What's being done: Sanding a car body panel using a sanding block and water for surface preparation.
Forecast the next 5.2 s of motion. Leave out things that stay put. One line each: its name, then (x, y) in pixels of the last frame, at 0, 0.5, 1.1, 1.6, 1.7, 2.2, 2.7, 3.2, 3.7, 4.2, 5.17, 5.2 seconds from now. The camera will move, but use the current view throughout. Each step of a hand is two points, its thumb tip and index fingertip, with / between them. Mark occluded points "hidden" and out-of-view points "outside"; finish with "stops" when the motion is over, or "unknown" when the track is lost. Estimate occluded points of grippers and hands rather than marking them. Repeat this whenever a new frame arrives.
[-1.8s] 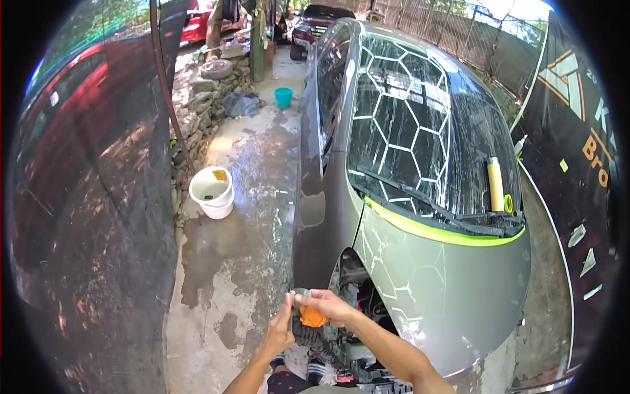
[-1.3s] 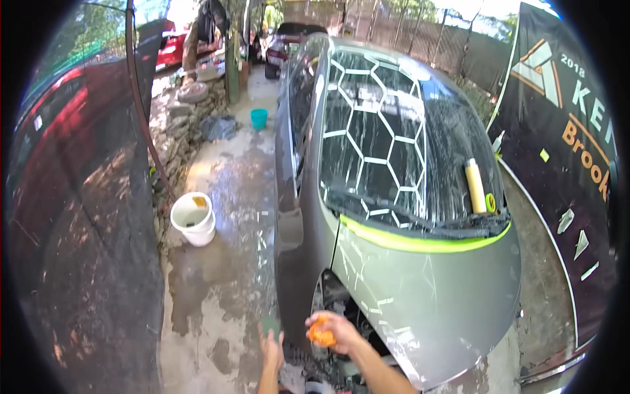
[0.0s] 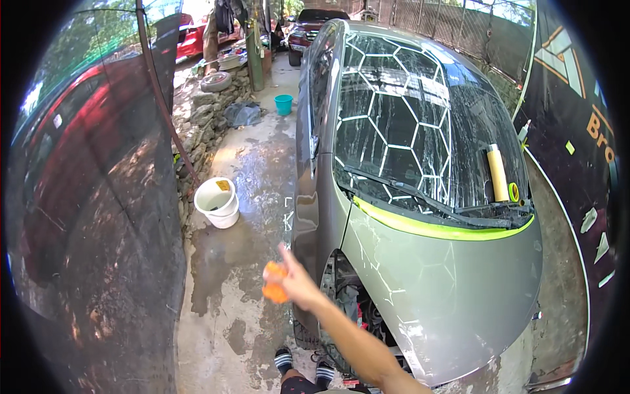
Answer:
orange cloth: (275, 284) (259, 329) (229, 382) hidden hidden hidden hidden (258, 354) (275, 353) (332, 326) (357, 228) (356, 228)
green sanding pad: (267, 327) (262, 345) (229, 366) (231, 393) (232, 393) (234, 391) (239, 366) (245, 337) (268, 334) hidden hidden hidden
left hand: (223, 358)/(229, 352) (252, 344)/(264, 335) (221, 372)/(231, 367) outside outside outside (229, 393)/outside (237, 347)/(248, 347) (259, 338)/(276, 336) (275, 304)/(269, 292) (338, 190)/(336, 172) (337, 185)/(335, 167)
right hand: (266, 271)/(277, 249) (253, 326)/(253, 313) (277, 314)/(281, 307) (299, 308)/(294, 295) (300, 306)/(298, 293) (307, 303)/(306, 291) (300, 302)/(299, 288) (253, 337)/(260, 339) (288, 325)/(318, 336) (327, 323)/(325, 312) (358, 235)/(353, 214) (357, 236)/(352, 214)

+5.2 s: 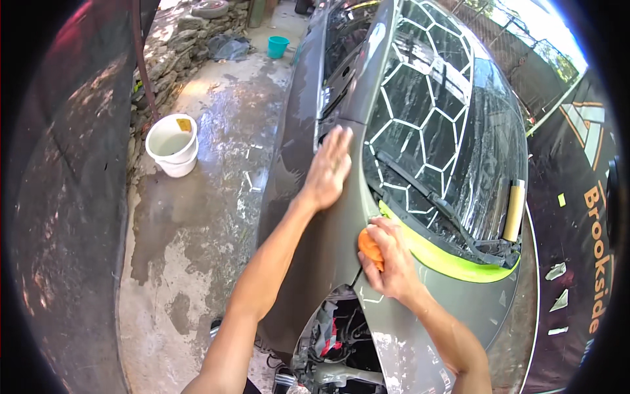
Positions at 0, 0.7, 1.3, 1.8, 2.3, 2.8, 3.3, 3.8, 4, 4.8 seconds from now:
orange cloth: (370, 247) (388, 243) (376, 235) (373, 232) (372, 233) (383, 232) (368, 236) (392, 235) (382, 234) (394, 212)
green sanding pad: hidden hidden (313, 189) hidden hidden hidden hidden (333, 233) (287, 200) (275, 320)
left hand: (347, 168)/(348, 141) (357, 204)/(365, 175) (315, 210)/(314, 186) (329, 173)/(325, 150) unknown
right hand: (365, 255)/(372, 228) (372, 250)/(385, 225) (372, 238)/(381, 212) (372, 239)/(380, 213) (370, 239)/(377, 213) (372, 241)/(381, 214) (365, 244)/(377, 213) (383, 234)/(394, 210) (375, 236)/(386, 209) (381, 218)/(393, 187)

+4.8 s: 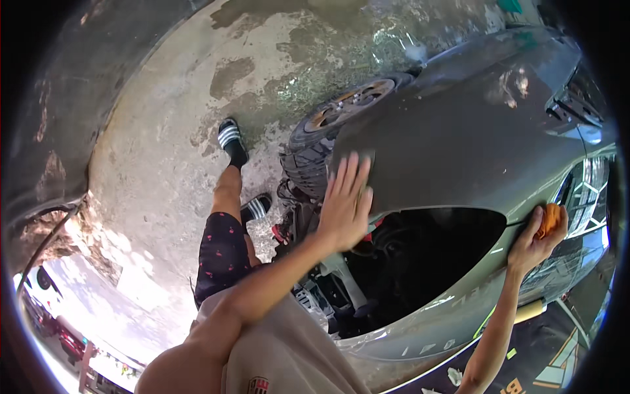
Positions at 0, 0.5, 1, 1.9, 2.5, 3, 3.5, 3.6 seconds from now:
green sanding pad: (364, 162) (358, 172) (354, 207) (335, 208) (336, 206) (340, 155) (343, 165) (345, 194)
left hand: (367, 189)/(366, 159) (362, 186)/(358, 157) (352, 229)/(363, 198) (342, 205)/(335, 199) (343, 203)/(340, 209) (342, 151)/(339, 163) (347, 157)/(336, 162) (353, 180)/(344, 179)

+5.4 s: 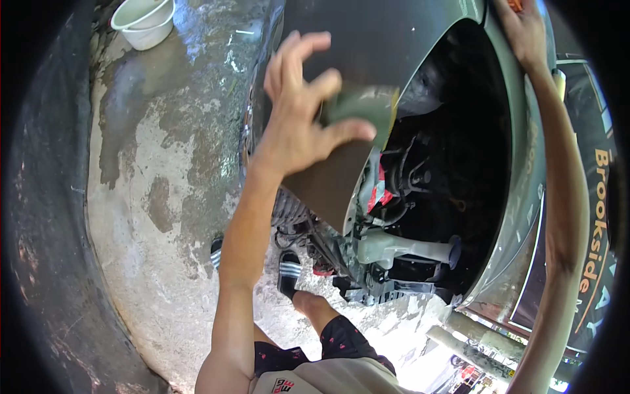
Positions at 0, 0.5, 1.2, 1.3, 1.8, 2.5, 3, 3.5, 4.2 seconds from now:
orange cloth: hidden outside (436, 60) (425, 61) (542, 127) (542, 131) (525, 119) (513, 111) (517, 120)
green sanding pad: (362, 112) (371, 123) (345, 137) (358, 94) (308, 131) (365, 104) hidden hidden hidden
left hand: (370, 147)/(321, 113) (398, 125)/(348, 87) (364, 174)/(340, 119) (362, 127)/(343, 76) (316, 136)/(290, 99) (363, 104)/(355, 56) outside outside outside

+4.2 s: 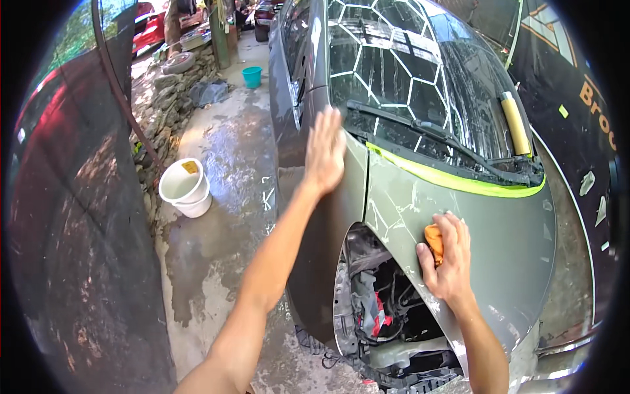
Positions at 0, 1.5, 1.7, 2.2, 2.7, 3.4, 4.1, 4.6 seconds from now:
orange cloth: (434, 242) (441, 245) (443, 247) (439, 245) (455, 243) (439, 198) (329, 105) (328, 101)
green sanding pad: hidden (277, 166) (290, 243) (271, 180) (335, 296) (335, 230) (299, 119) (297, 119)
left hand: (339, 138)/(334, 114) (294, 219)/(288, 197) (292, 245)/(286, 227) (285, 234)/(280, 214) (323, 290)/(314, 265) (332, 226)/(326, 197) (303, 136)/(299, 120) (303, 136)/(298, 123)
right hand: (424, 249)/(437, 219) (434, 252)/(446, 221) (437, 251)/(450, 221) (432, 248)/(443, 219) (447, 244)/(455, 217) (419, 195)/(422, 190) (327, 109)/(325, 86) (327, 103)/(325, 84)

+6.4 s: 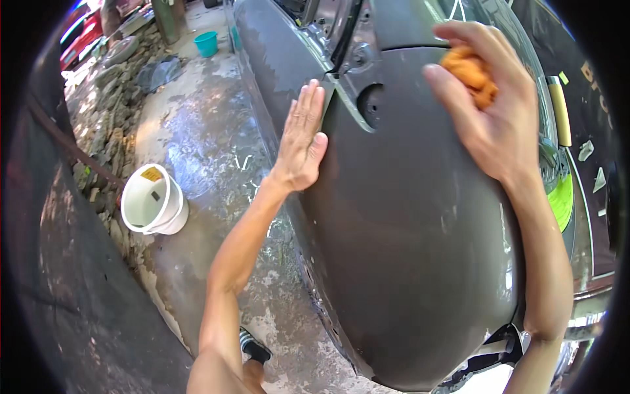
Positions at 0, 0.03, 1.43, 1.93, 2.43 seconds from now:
orange cloth: (470, 75) (479, 79) (465, 52) (479, 59) (484, 58)
green sanding pad: (322, 99) (327, 100) hidden (386, 152) (362, 180)
left hand: (319, 156)/(313, 111) (324, 172)/(319, 127) (439, 222)/(431, 165) (388, 174)/(364, 129) (367, 196)/(343, 161)
right hand: (436, 71)/(439, 32) (443, 76)/(445, 38) (446, 39)/(460, 20) (452, 45)/(462, 26) (456, 41)/(463, 24)

